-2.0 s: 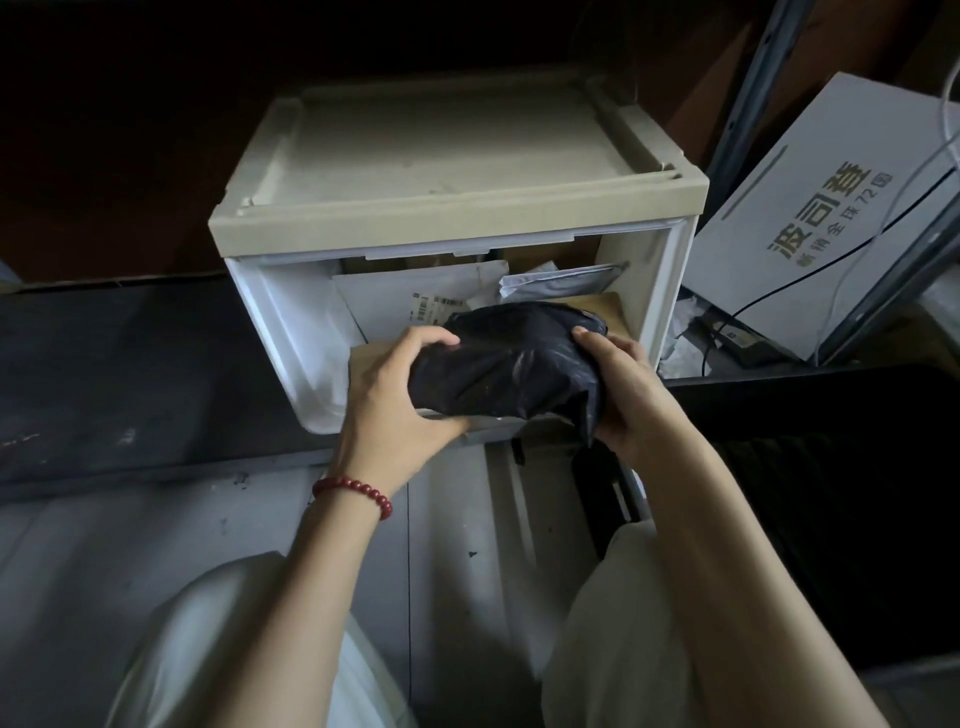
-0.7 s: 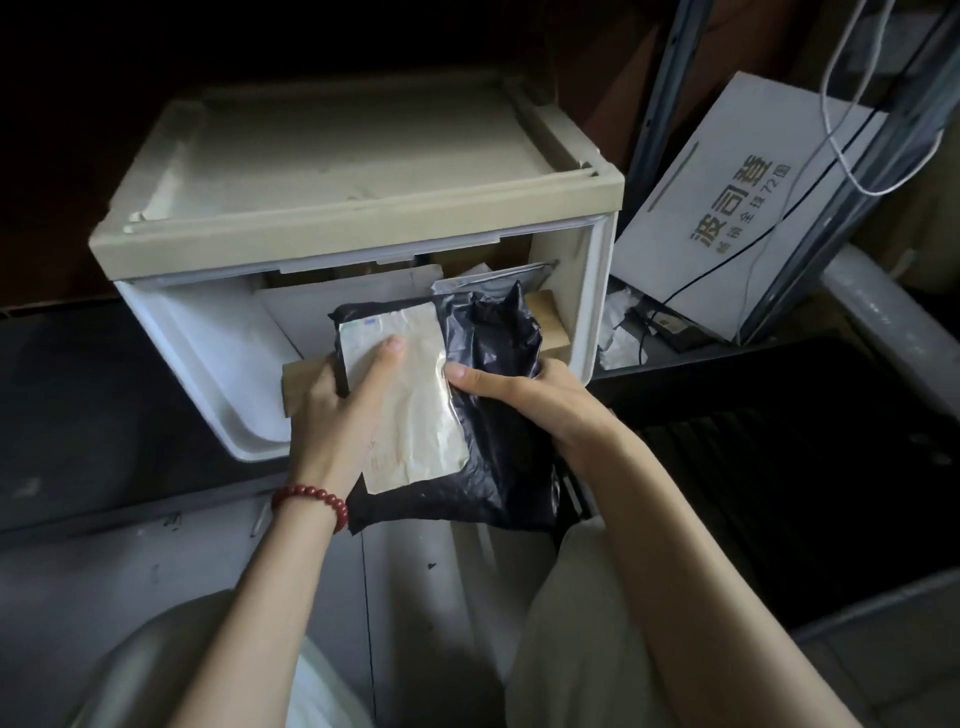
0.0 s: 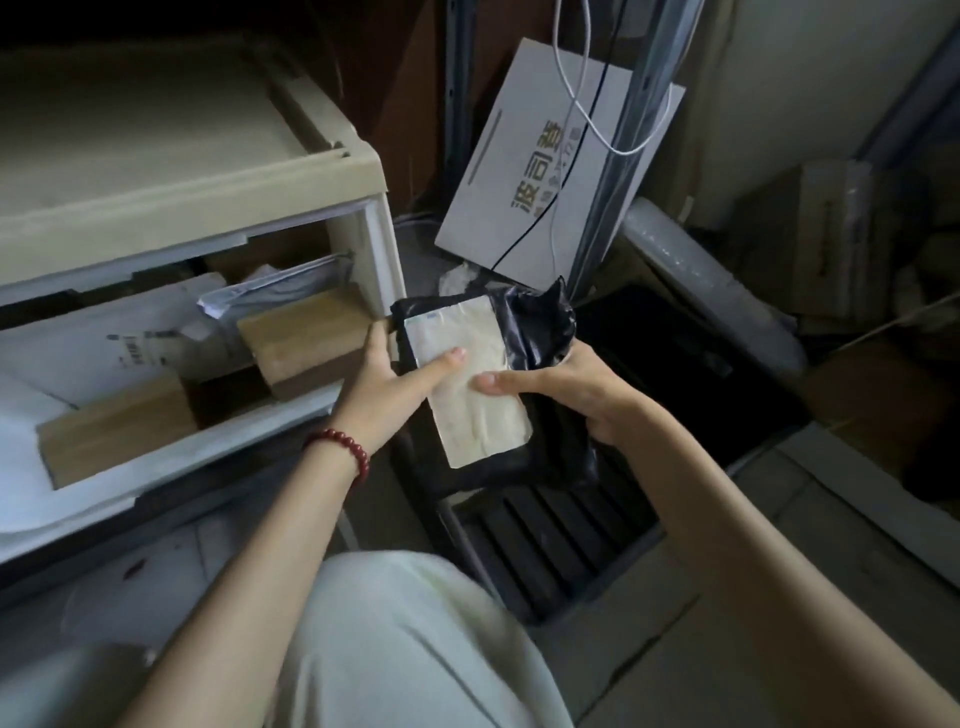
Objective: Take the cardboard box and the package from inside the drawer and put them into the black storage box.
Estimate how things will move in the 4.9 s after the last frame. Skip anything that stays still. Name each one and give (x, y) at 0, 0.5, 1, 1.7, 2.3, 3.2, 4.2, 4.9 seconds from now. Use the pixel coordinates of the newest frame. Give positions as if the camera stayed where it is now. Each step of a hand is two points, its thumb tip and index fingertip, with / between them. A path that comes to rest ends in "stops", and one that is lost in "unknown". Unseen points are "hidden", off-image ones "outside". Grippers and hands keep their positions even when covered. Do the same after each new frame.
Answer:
black plastic package with white label: (489, 390) (526, 390) (480, 415) (449, 403) (443, 402) (470, 412) stops
cardboard box with scribbled label: (117, 429) (117, 429) (117, 429) (117, 429) (117, 429) (117, 429) (157, 420) (125, 385)
left hand: (471, 346)/(406, 316) (501, 358)/(448, 322) (498, 444)/(474, 400) (471, 454)/(455, 386) (443, 419)/(419, 388) (85, 461)/(42, 435) (111, 430)/(49, 431) (65, 404)/outside
right hand: (477, 391)/(489, 344) (546, 369)/(570, 355) (488, 411)/(502, 389) (458, 398)/(494, 367) (452, 416)/(460, 386) (153, 426)/(190, 384) (174, 402)/(197, 392) (131, 387)/(165, 356)

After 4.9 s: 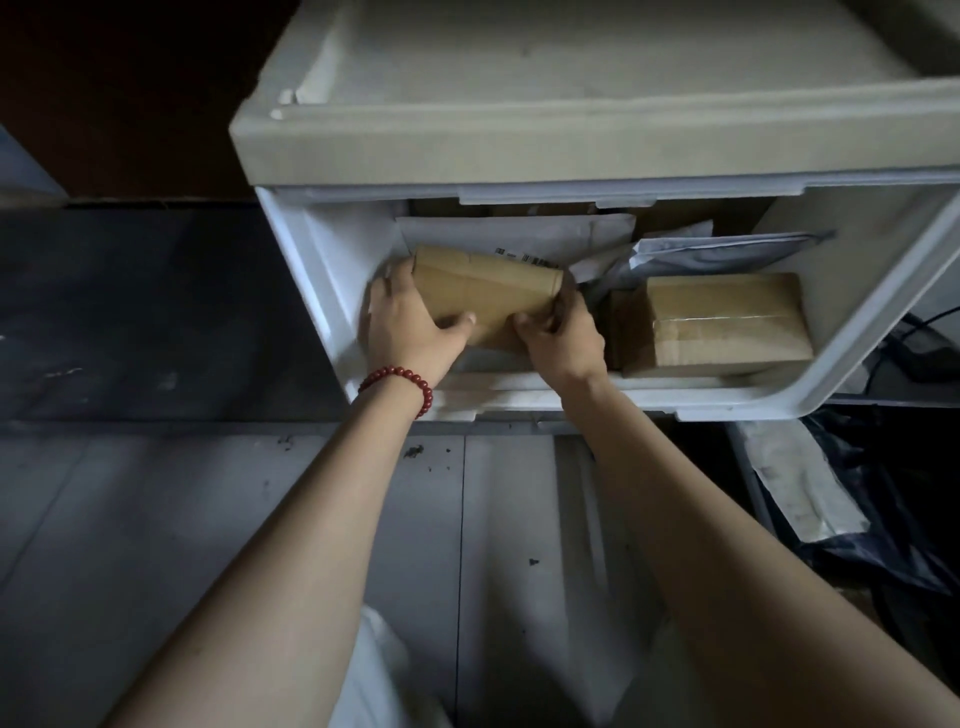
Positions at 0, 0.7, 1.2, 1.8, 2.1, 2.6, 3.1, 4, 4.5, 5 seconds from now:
cardboard box with scribbled label: (483, 297) (549, 349) (572, 354) (538, 358) (538, 343) (520, 346) (555, 361) (552, 378) (616, 416) outside
left hand: (469, 306)/(409, 254) (486, 426)/(415, 305) (548, 397)/(488, 307) (491, 321)/(431, 344) (534, 390)/(410, 316) (517, 392)/(408, 281) (555, 458)/(509, 291) (576, 440)/(512, 311) (635, 573)/(608, 332) outside
right hand: (519, 310)/(547, 288) (607, 450)/(655, 343) (603, 407)/(629, 360) (602, 373)/(614, 371) (638, 334)/(618, 357) (621, 348)/(577, 385) (654, 325)/(593, 372) (640, 325)/(595, 363) (710, 347)/(673, 402) outside

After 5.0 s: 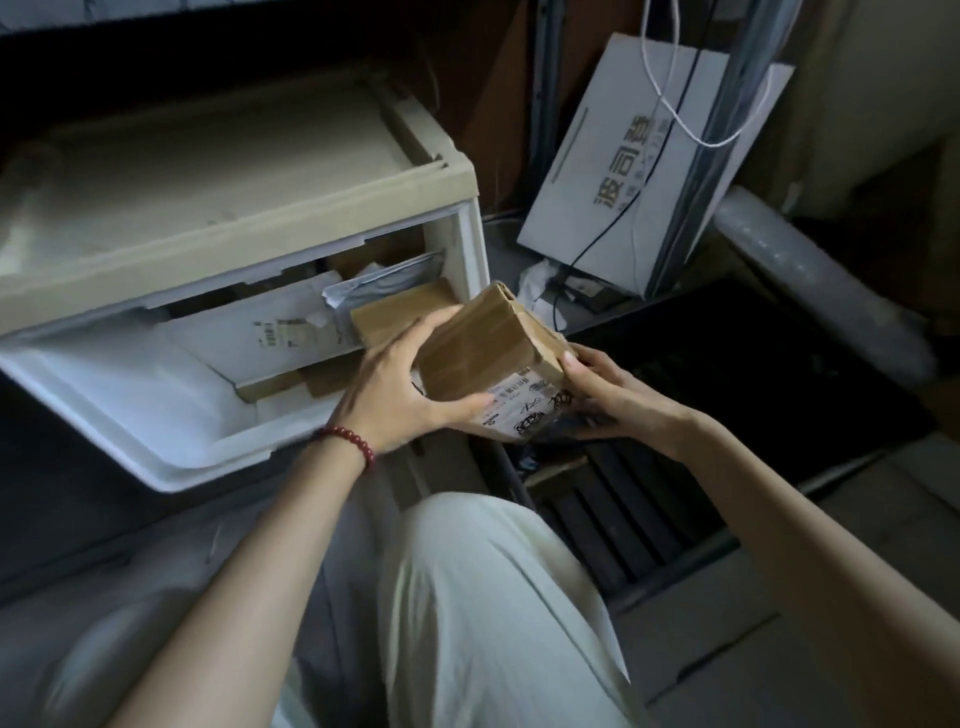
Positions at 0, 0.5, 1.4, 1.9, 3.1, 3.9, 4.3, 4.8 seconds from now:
cardboard box with scribbled label: (495, 368) (655, 454) (579, 530) (574, 535) hidden hidden hidden hidden
oblong cardboard box with large white label: (402, 314) (402, 314) (402, 314) (402, 314) (402, 323) (337, 346) (260, 387) (249, 401)
left hand: (492, 399)/(470, 312) (634, 397)/(613, 374) (545, 399)/(541, 375) (540, 395)/(537, 376) (370, 335)/(326, 317) (321, 336)/(284, 318) (210, 355)/(189, 365) (188, 381)/(168, 358)
right hand: (560, 358)/(557, 341) (669, 448)/(663, 406) (581, 508)/(595, 513) (580, 528)/(596, 517) (405, 340)/(452, 301) (361, 348)/(397, 334) (314, 365)/(349, 368) (293, 373)/(308, 392)

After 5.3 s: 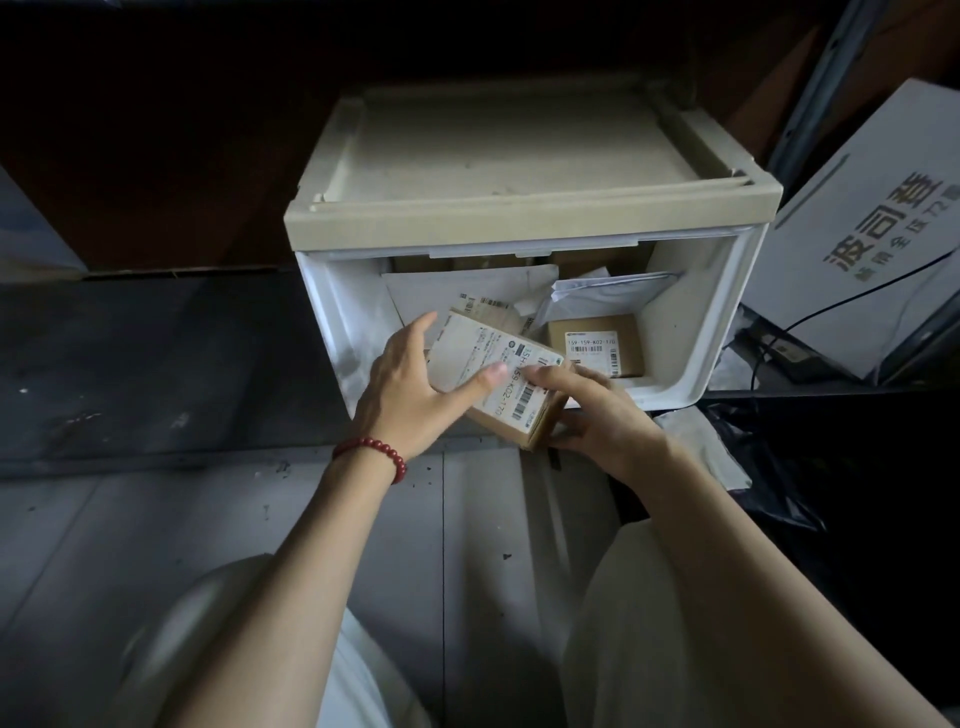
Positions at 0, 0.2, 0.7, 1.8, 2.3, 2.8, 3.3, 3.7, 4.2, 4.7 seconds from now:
oblong cardboard box with large white label: (495, 377) (479, 400) (476, 378) (503, 363) (523, 363) (589, 367) (873, 460) (850, 602) (779, 618) (786, 619)
left hand: (499, 367)/(437, 308) (465, 330)/(414, 316) (452, 348)/(430, 368) (519, 408)/(463, 300) (499, 339)/(477, 332) (621, 429)/(547, 332) (878, 466)/(801, 370) (849, 571)/(814, 526) (772, 575)/(753, 531) (769, 538)/(745, 506)
right hand: (527, 378)/(532, 372) (507, 427)/(526, 355) (518, 442)/(524, 341) (539, 354)/(532, 364) (558, 344)/(539, 348) (603, 362)/(593, 365) (894, 451)/(843, 448) (852, 585)/(840, 562) (779, 597)/(777, 589) (782, 569)/(797, 560)

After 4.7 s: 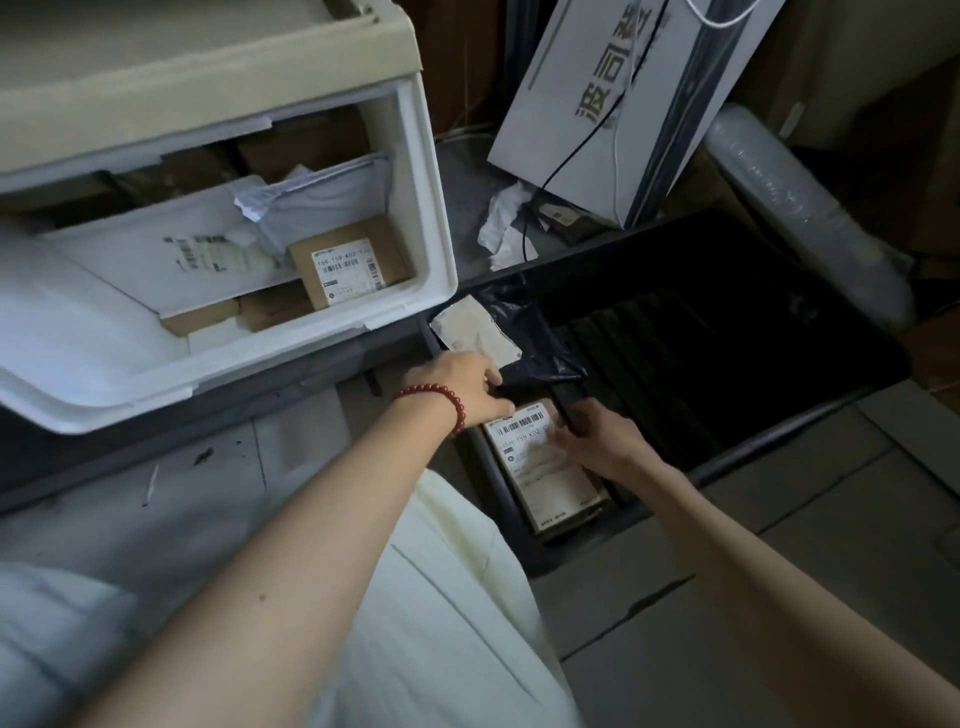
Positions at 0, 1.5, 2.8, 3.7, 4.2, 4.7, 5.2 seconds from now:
oblong cardboard box with large white label: (543, 467) (543, 441) stops
squarish cardboard box with small white label: (351, 266) (333, 257) (150, 326) (137, 322) (168, 330) (154, 301) (179, 309)
left hand: (516, 404)/(502, 380) (316, 269)/(304, 266) (64, 349)/(24, 308) (98, 360)/(9, 308) (146, 363)/(93, 301) (93, 323)/(105, 311) (193, 376)/(102, 316)
right hand: (544, 424)/(564, 410) (333, 259)/(371, 232) (183, 353)/(239, 257) (208, 311)/(258, 274) (202, 317)/(264, 279) (226, 312)/(248, 267) (245, 260)/(257, 276)

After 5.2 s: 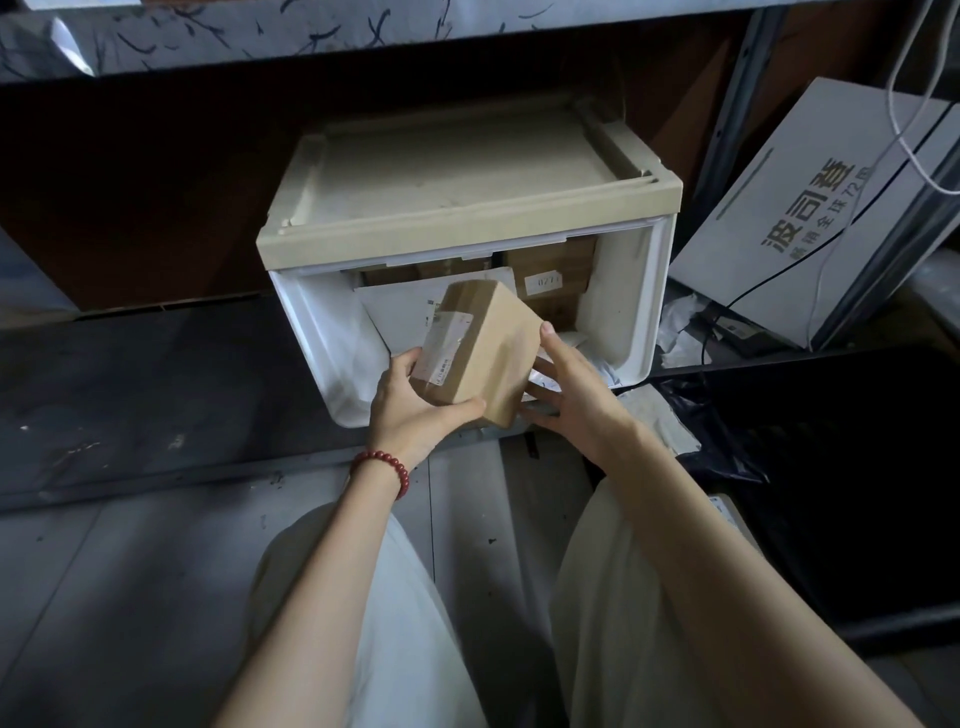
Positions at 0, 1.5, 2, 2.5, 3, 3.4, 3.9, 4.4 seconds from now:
black plastic package with white label: (687, 428) (687, 428) (687, 428) (739, 429) (735, 424) (734, 427) (717, 419) (679, 445)
squarish cardboard box with small white label: (477, 351) (828, 449) (858, 465) (740, 441) (725, 443) (728, 442) (743, 432) (743, 432)
left hand: (485, 399)/(427, 347) (793, 459)/(776, 376) (782, 440)/(776, 407) (739, 389)/(730, 368) (731, 383)/(718, 360) (734, 394)/(720, 369) (705, 416)/(689, 394) (545, 370)/(525, 341)
right hand: (538, 326)/(525, 338) (912, 441)/(859, 455) (885, 487)/(881, 484) (751, 450)/(774, 460) (731, 465)/(745, 464) (731, 466)/(745, 461) (777, 420)/(790, 406) (608, 361)/(620, 339)

